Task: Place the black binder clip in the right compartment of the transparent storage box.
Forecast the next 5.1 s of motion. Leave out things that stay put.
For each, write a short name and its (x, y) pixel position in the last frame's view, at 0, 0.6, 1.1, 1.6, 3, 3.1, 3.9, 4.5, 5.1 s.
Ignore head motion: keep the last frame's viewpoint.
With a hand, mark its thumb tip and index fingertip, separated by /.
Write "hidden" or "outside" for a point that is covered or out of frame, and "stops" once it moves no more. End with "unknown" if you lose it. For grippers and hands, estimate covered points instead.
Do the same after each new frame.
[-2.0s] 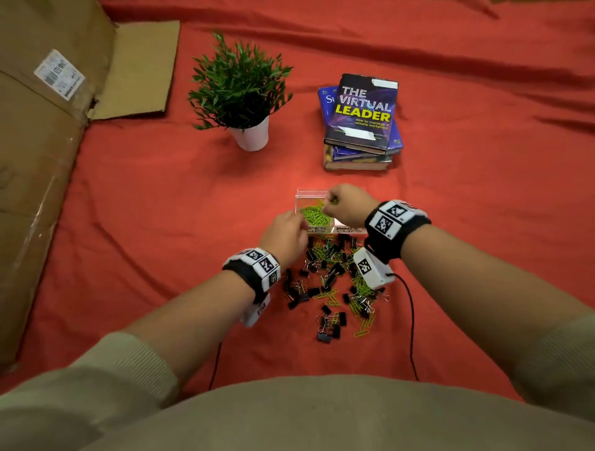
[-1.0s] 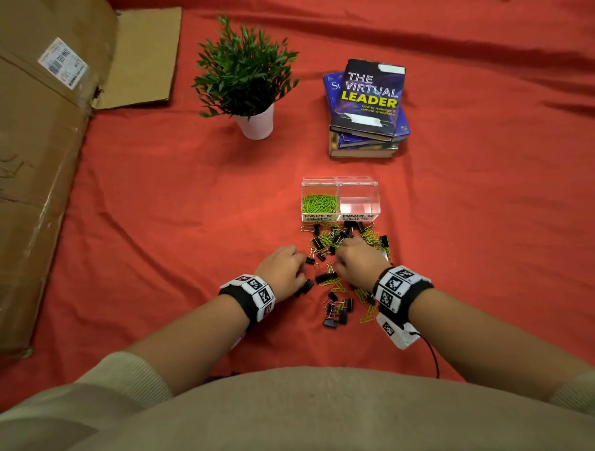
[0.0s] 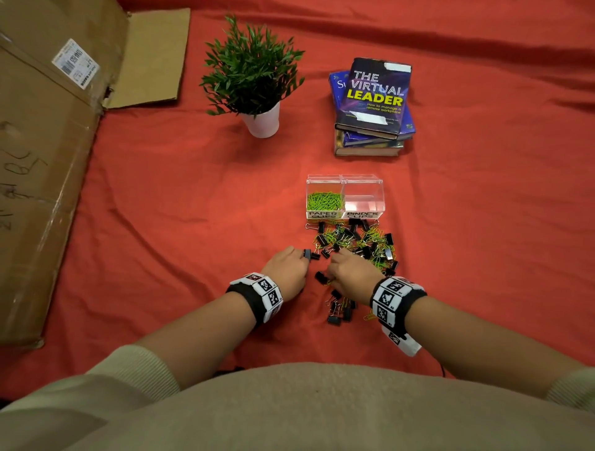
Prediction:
left hand: (303, 269)/(300, 263) (310, 267)/(310, 262) (338, 266)/(339, 262) (331, 268)/(328, 265) (334, 293)/(334, 284) (336, 295)/(333, 284) (333, 261)/(344, 268) (356, 280)/(356, 273) (343, 275)/(341, 271)
right hand: (334, 281)/(330, 272) (362, 257)/(359, 265) (345, 290)/(348, 278) (345, 294)/(350, 286) (368, 288)/(364, 282) (362, 290)/(363, 283) (380, 269)/(368, 270) (379, 296)/(370, 286) (380, 302)/(379, 302)

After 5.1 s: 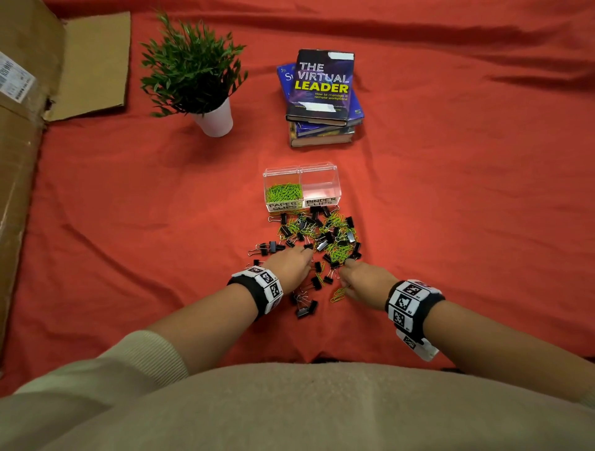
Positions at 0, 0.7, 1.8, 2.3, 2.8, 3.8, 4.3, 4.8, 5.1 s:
bunch of green paper clips: hidden hidden (367, 256) (344, 253) (349, 249) (279, 187) hidden hidden hidden
left hand: (309, 262)/(307, 258) (317, 251)/(324, 259) (310, 265)/(307, 269) (333, 250)/(324, 258) (315, 266)/(312, 259) (265, 209)/(268, 216) (293, 197)/(298, 187) (303, 246)/(312, 239) (307, 257)/(309, 252)
right hand: (346, 283)/(346, 284) (341, 297)/(341, 288) (353, 242)/(352, 251) (343, 259)/(338, 248) (336, 257)/(340, 259) (288, 186)/(276, 187) (347, 258)/(342, 260) (339, 270)/(339, 263) (340, 256)/(338, 255)

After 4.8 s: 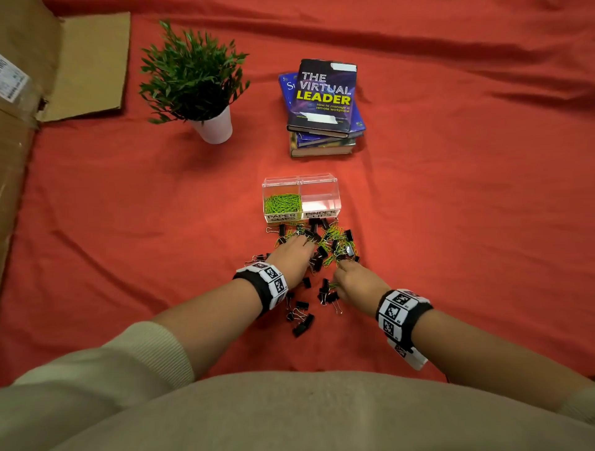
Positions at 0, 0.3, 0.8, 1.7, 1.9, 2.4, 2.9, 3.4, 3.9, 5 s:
left hand: (301, 259)/(310, 252) (305, 270)/(307, 265) (307, 267)/(315, 260) (310, 266)/(310, 262) (320, 255)/(322, 254) (318, 259)/(326, 249) (317, 266)/(312, 248) (315, 255)/(312, 256) (308, 246)/(323, 258) (315, 257)/(323, 259)
right hand: (337, 285)/(337, 277) (338, 270)/(336, 269) (343, 262)/(342, 261) (353, 256)/(348, 262) (355, 261)/(353, 258) (350, 259)/(350, 251) (349, 255)/(352, 259) (354, 253)/(349, 255) (348, 285)/(351, 280) (351, 273)/(353, 271)

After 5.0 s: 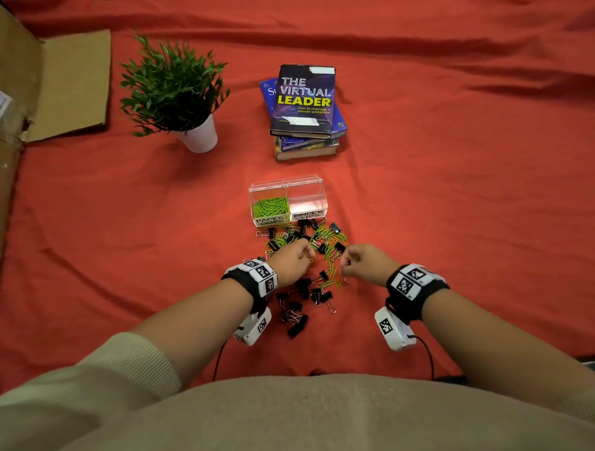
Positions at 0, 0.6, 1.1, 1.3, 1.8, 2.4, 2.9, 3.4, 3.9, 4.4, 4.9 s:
bunch of green paper clips: (352, 260) (356, 260) (359, 260) (358, 260) hidden hidden (327, 242) (272, 201) hidden hidden hidden
left hand: (305, 257)/(313, 258) (326, 275)/(319, 266) (328, 276)/(320, 260) (328, 278)/(322, 262) (318, 272)/(313, 262) (263, 230)/(275, 235) (278, 241)/(277, 238) (269, 248)/(271, 244) (269, 199)/(269, 198) (295, 229)/(297, 222) (296, 259)/(303, 254)
right hand: (342, 270)/(343, 269) (336, 287)/(339, 288) (348, 275)/(350, 270) (349, 276)/(343, 266) (334, 260)/(340, 267) (329, 263)/(331, 267) (316, 247)/(318, 252) (275, 201)/(271, 205) (332, 209)/(329, 215) (335, 254)/(339, 245) (326, 242)/(338, 236)

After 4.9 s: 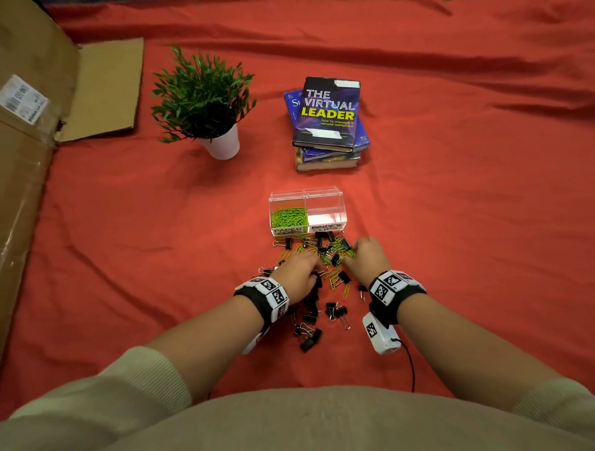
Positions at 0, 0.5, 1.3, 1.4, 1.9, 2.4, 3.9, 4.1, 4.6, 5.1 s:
bunch of green paper clips: hidden hidden (349, 253) (353, 249) (349, 250) hidden (293, 203) (282, 215) hidden hidden
left hand: (312, 272)/(320, 266) (287, 254)/(280, 250) (295, 255)/(286, 249) (296, 256)/(285, 248) (288, 250)/(293, 246) (306, 241)/(297, 251) (289, 255)/(286, 252) (281, 248)/(279, 247) (287, 210)/(290, 208) (277, 250)/(286, 239)
right hand: (343, 256)/(355, 250) (343, 261)/(348, 252) (341, 243)/(340, 249) (342, 234)/(340, 243) (347, 251)/(344, 263) (352, 241)/(350, 247) (292, 205)/(294, 213) (290, 213)/(280, 215) (318, 253)/(308, 240) (309, 250)/(301, 237)

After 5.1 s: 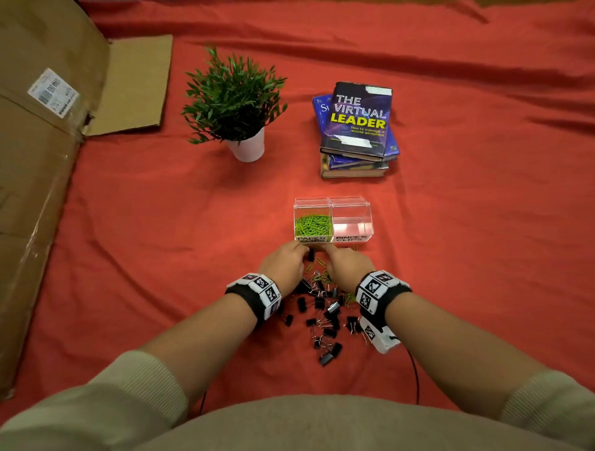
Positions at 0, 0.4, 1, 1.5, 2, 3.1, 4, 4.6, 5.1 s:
left hand: (300, 259)/(309, 248) (299, 260)/(305, 255) (300, 258)/(297, 258) (301, 261)/(308, 259) (302, 258)/(301, 256) (320, 258)/(322, 259) (314, 256)/(322, 253) (310, 259)/(321, 247) (319, 252)/(317, 259)
right hand: (333, 261)/(324, 247) (327, 254)/(327, 243) (333, 265)/(340, 265) (342, 265)/(337, 258) (333, 263)/(338, 269) (340, 264)/(340, 271) (362, 254)/(355, 258) (367, 280)/(367, 283) (354, 263)/(357, 257)

